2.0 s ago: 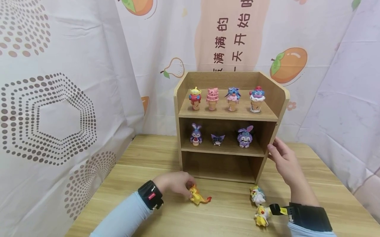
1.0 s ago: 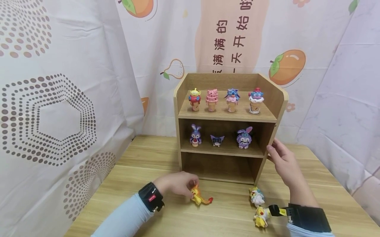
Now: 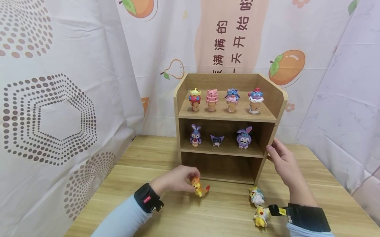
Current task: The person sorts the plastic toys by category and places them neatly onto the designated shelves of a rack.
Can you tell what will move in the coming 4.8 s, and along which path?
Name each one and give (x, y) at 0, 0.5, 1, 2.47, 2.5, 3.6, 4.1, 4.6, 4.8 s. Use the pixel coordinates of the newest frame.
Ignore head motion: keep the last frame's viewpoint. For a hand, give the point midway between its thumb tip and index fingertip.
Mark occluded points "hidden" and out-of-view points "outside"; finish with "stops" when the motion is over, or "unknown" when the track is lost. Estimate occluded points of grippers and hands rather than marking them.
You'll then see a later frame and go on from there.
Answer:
yellow figurine with orange crest and red-tipped tail: (198, 188) (198, 180) (198, 172) (196, 167) (196, 167) (197, 168) (197, 168) (197, 165) (194, 165)
left hand: (199, 188) (201, 181) (201, 171) (199, 167) (199, 167) (198, 167) (198, 166) (201, 165) (203, 166)

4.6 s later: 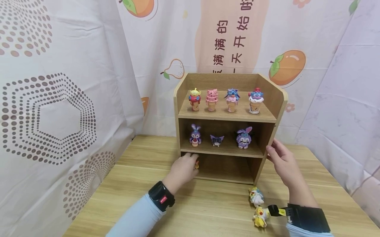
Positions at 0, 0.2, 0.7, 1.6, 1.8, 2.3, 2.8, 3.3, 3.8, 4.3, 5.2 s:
left hand: (200, 165) (202, 166) (202, 155) (184, 135) (183, 134) (184, 135) stops
right hand: (272, 141) (274, 140) (284, 140) (271, 152) (269, 157) (272, 168) (270, 182) (268, 200) (267, 210) (267, 216) (271, 217)

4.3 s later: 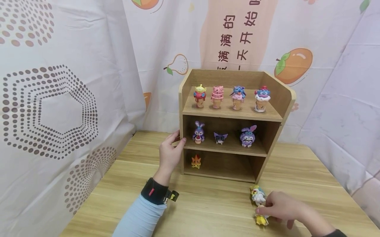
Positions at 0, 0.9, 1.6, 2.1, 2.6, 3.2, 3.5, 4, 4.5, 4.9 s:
yellow and white long-eared figurine: (262, 215) (265, 215) (270, 204) (263, 188) (251, 178) (235, 172) (227, 169) (220, 166) (218, 164) (216, 163)
right hand: (269, 216) (273, 216) (277, 208) (267, 193) (253, 182) (238, 175) (231, 172) (223, 168) (220, 167) (219, 165)

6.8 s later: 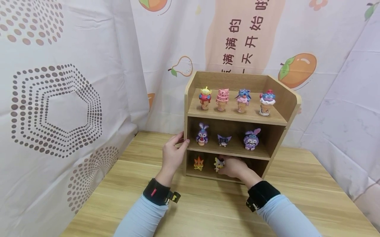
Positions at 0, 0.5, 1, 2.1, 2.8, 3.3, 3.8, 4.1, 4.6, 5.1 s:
right hand: (222, 166) (224, 165) (229, 163) (244, 178) (259, 185) (264, 195) (266, 206) stops

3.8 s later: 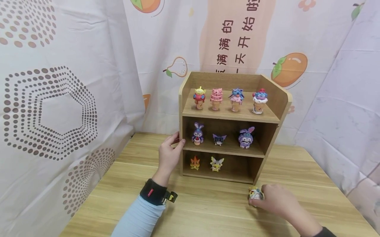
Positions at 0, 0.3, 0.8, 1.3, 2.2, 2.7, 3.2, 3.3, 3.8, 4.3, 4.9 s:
white and yellow figurine with teal trim: (256, 196) (256, 195) (254, 193) (254, 193) (256, 194) (256, 193) (255, 192) (255, 192) (254, 191) (256, 188) (255, 180)
right hand: (261, 203) (260, 204) (257, 203) (259, 202) (264, 201) (263, 196) (262, 194) (261, 194) (260, 193) (261, 190) (259, 181)

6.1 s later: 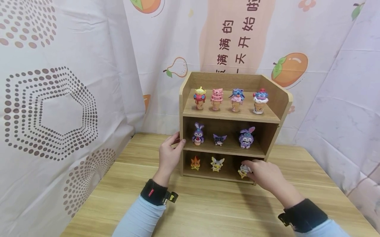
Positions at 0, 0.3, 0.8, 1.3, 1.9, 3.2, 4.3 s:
right hand: (249, 171) (246, 169) (243, 167) (240, 166) (242, 168) stops

